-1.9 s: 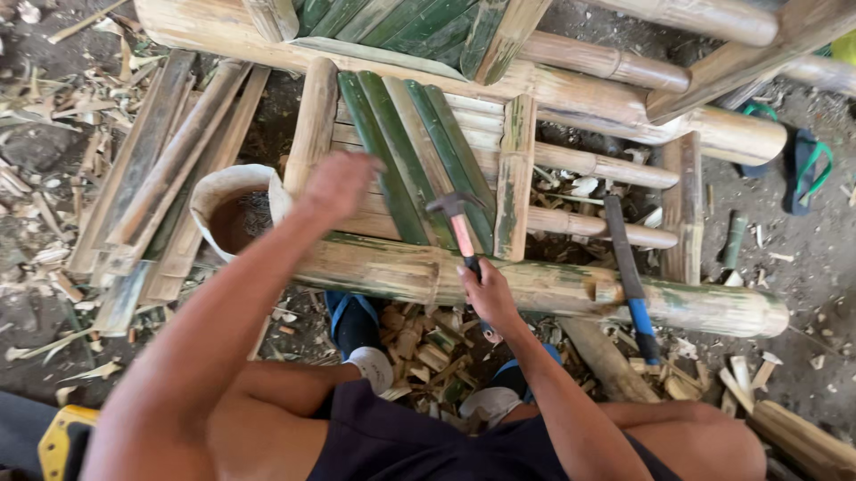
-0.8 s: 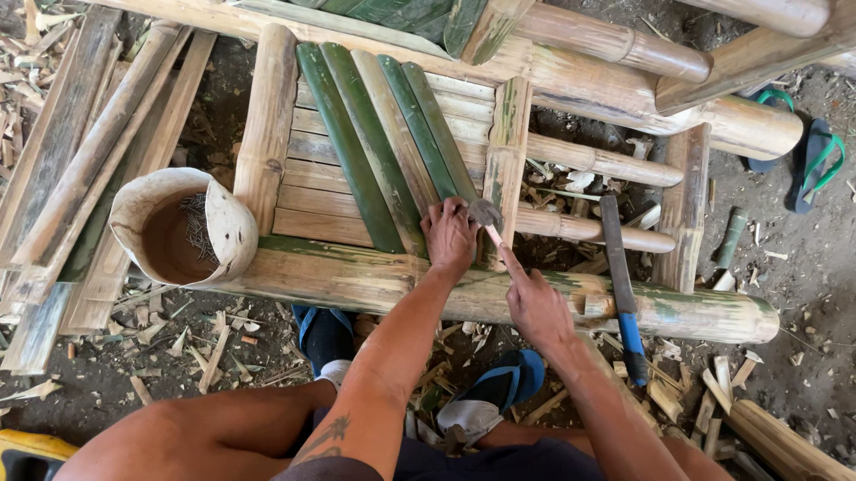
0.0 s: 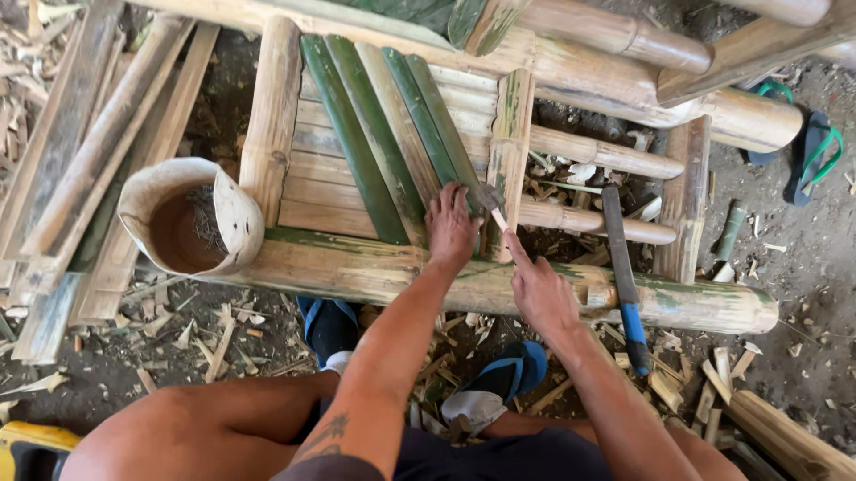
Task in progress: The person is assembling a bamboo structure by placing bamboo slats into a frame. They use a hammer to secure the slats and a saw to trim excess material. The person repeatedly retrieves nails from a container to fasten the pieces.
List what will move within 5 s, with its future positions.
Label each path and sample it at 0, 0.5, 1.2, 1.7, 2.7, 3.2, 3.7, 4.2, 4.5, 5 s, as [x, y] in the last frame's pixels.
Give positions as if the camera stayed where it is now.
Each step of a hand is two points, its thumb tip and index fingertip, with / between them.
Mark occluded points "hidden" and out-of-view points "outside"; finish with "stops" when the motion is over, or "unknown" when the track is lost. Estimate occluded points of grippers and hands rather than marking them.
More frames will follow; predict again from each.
claw hammer with orange and black handle: [507, 232] [516, 248] [451, 228] [370, 204] [375, 216] stops
machete with blue handle: [625, 278] [625, 278] [625, 278] [625, 278] [625, 278] [625, 278] [625, 278] [625, 278] [641, 261] [669, 323]
green bamboo slat: hidden hidden hidden hidden hidden [291, 144] [434, 201] [485, 194] [490, 206] [581, 316]
left hand: [479, 221]/[461, 187] [455, 228]/[454, 200] [404, 209]/[408, 200] [268, 182]/[273, 173] [106, 230]/[93, 203] [313, 224]/[314, 214] [416, 220]/[412, 209] [470, 171]/[462, 163] [493, 173]/[475, 161] [557, 335]/[545, 318]
right hand: [517, 273]/[511, 233] [514, 272]/[513, 234] [444, 250]/[446, 240] [315, 231]/[313, 196] [158, 290]/[151, 283] [338, 198]/[338, 186] [466, 281]/[460, 262] [545, 276]/[543, 263] [620, 303]/[645, 281] [628, 347]/[640, 348]

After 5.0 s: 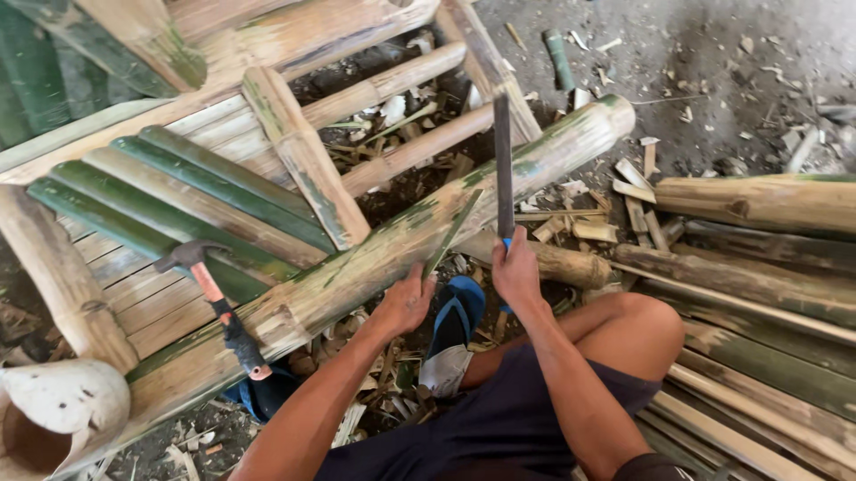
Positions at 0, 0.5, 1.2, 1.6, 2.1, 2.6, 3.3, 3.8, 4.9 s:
machete with blue handle: [504, 200] [474, 189] [445, 183] [326, 184] [321, 175] [330, 217] [317, 233] [309, 225] [344, 263]
green bamboo slat: [444, 243] [446, 245] [353, 228] [271, 172] [267, 172] [283, 174] stops
left hand: [431, 277]/[420, 266] [427, 288]/[416, 274] [346, 198]/[327, 185] [265, 169]/[254, 167] [271, 187]/[272, 155] [252, 174]/[238, 137] stops
right hand: [498, 240]/[510, 232] [481, 237]/[492, 225] [445, 234]/[453, 237] [353, 225]/[351, 202] [347, 216]/[343, 193] [344, 263]/[350, 234] [338, 283]/[342, 249] [330, 279]/[335, 243] [365, 319]/[376, 305]

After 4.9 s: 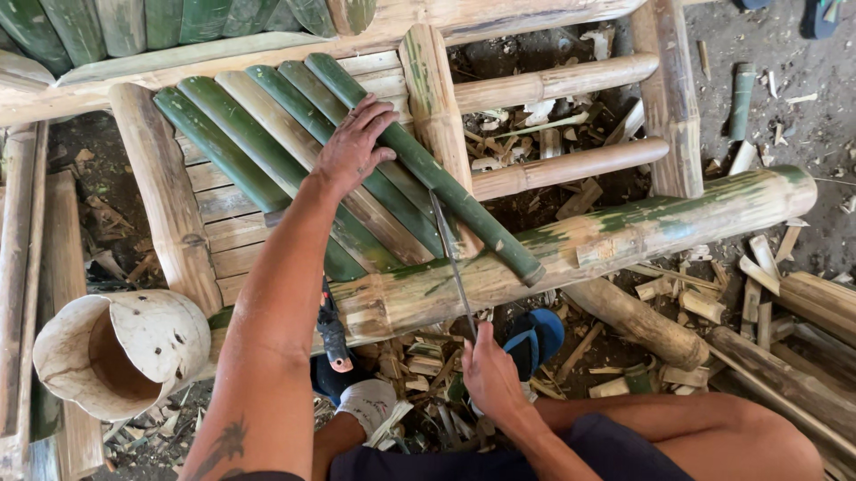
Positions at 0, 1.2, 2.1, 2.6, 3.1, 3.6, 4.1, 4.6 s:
machete with blue handle: [457, 281] [624, 253] [615, 233] [602, 212] [618, 230] [755, 254] [656, 228] [642, 229]
green bamboo slat: [423, 168] [604, 254] [623, 249] [616, 230] [570, 254] [569, 248] [576, 240] [578, 249]
left hand: [392, 158]/[396, 115] [559, 302]/[537, 292] [573, 315]/[550, 291] [562, 303]/[546, 287] [549, 285]/[541, 255] [552, 262]/[564, 243] [554, 259]/[562, 244] [557, 266]/[555, 246]
right hand: [464, 346]/[478, 335] [602, 319]/[609, 319] [608, 288]/[626, 282] [606, 280]/[623, 270] [614, 290]/[626, 287] [691, 334]/[713, 329] [640, 294]/[641, 290] [643, 295]/[645, 285]

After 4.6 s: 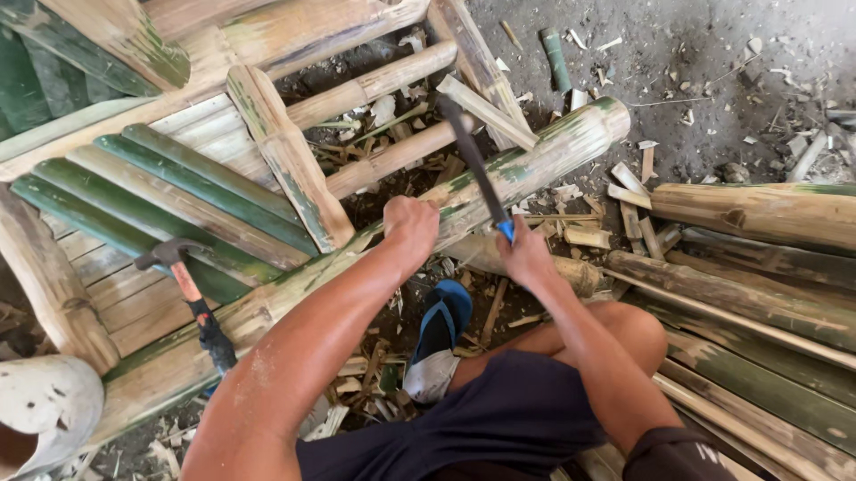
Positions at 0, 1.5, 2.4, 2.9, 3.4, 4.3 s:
machete with blue handle: [483, 180] [456, 172] [442, 167] [450, 162] [439, 183] [407, 194]
green bamboo slat: [435, 214] [424, 210] [393, 220] [387, 219] [343, 219] [185, 157]
left hand: [419, 234]/[416, 217] [420, 225]/[419, 226] [404, 224]/[403, 222] [401, 221]/[402, 219] [323, 233]/[344, 209] [128, 227]/[123, 202]
right hand: [502, 237]/[506, 228] [478, 234]/[488, 222] [478, 241]/[485, 231] [480, 240]/[488, 230] [471, 233]/[484, 213] [229, 184]/[223, 150]

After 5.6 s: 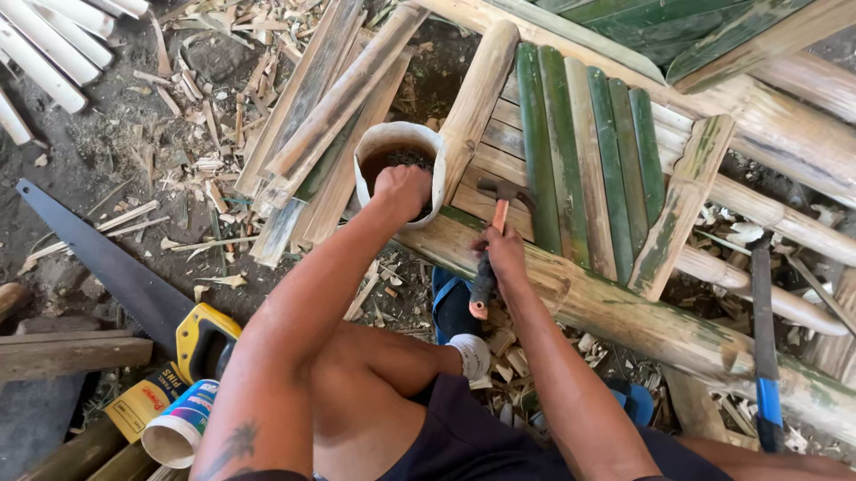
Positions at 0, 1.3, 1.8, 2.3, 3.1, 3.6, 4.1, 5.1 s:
claw hammer with orange and black handle: [494, 243] [710, 313] [699, 273] [703, 274] [694, 266] [680, 274] [643, 287] [525, 263]
green bamboo slat: [647, 154] [661, 159] [661, 156] [660, 151] [663, 155] stops
left hand: [412, 194]/[415, 196] [662, 232]/[661, 228] [664, 229]/[660, 221] [660, 231]/[661, 217] [649, 210]/[680, 189] [646, 210]/[680, 189] [625, 208]/[632, 198] [405, 169]/[399, 164]
right hand: [490, 235]/[488, 234] [703, 324]/[732, 297] [697, 301]/[712, 255] [695, 296]/[719, 250] [688, 291]/[708, 249] [676, 303]/[691, 263] [641, 297]/[664, 270] [519, 277]/[531, 243]

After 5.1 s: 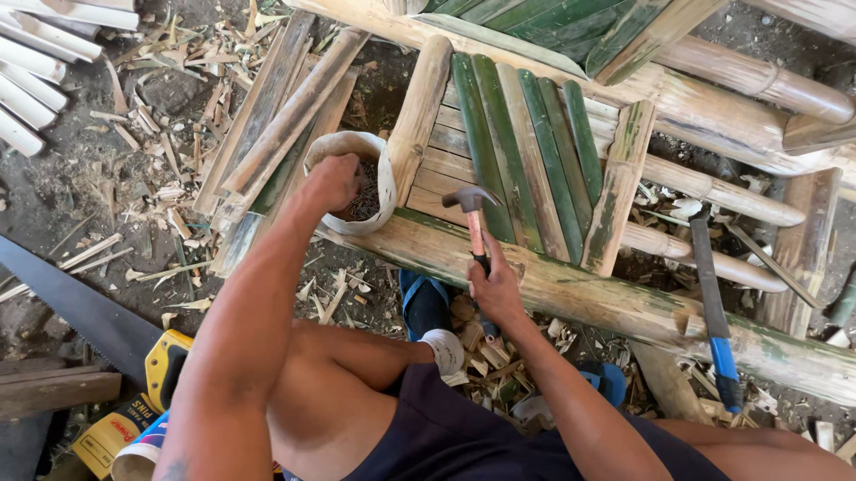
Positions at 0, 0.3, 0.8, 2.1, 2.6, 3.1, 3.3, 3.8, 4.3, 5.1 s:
claw hammer with orange and black handle: [477, 251] [523, 253] [617, 159] [618, 136] [614, 135] [626, 124] [620, 131] [631, 119] [611, 137] [620, 143]
green bamboo slat: [583, 140] [583, 140] [583, 140] [578, 157] [577, 160] [577, 157] [579, 157] [577, 158] [577, 160] [577, 165]
left hand: [359, 177]/[353, 174] [443, 135]/[441, 128] [555, 127]/[560, 117] [562, 108]/[559, 103] [563, 111]/[560, 105] [566, 107]/[563, 102] [567, 105]/[565, 100] [573, 167]/[583, 134] [570, 165]/[582, 133] [570, 166]/[576, 141]
right hand: [472, 264]/[481, 232] [517, 261]/[529, 231] [610, 179]/[630, 138] [626, 163]/[626, 122] [621, 158]/[618, 118] [624, 147]/[629, 105] [621, 153]/[622, 109] [636, 145]/[643, 100] [622, 153]/[607, 122] [617, 141]/[617, 125]

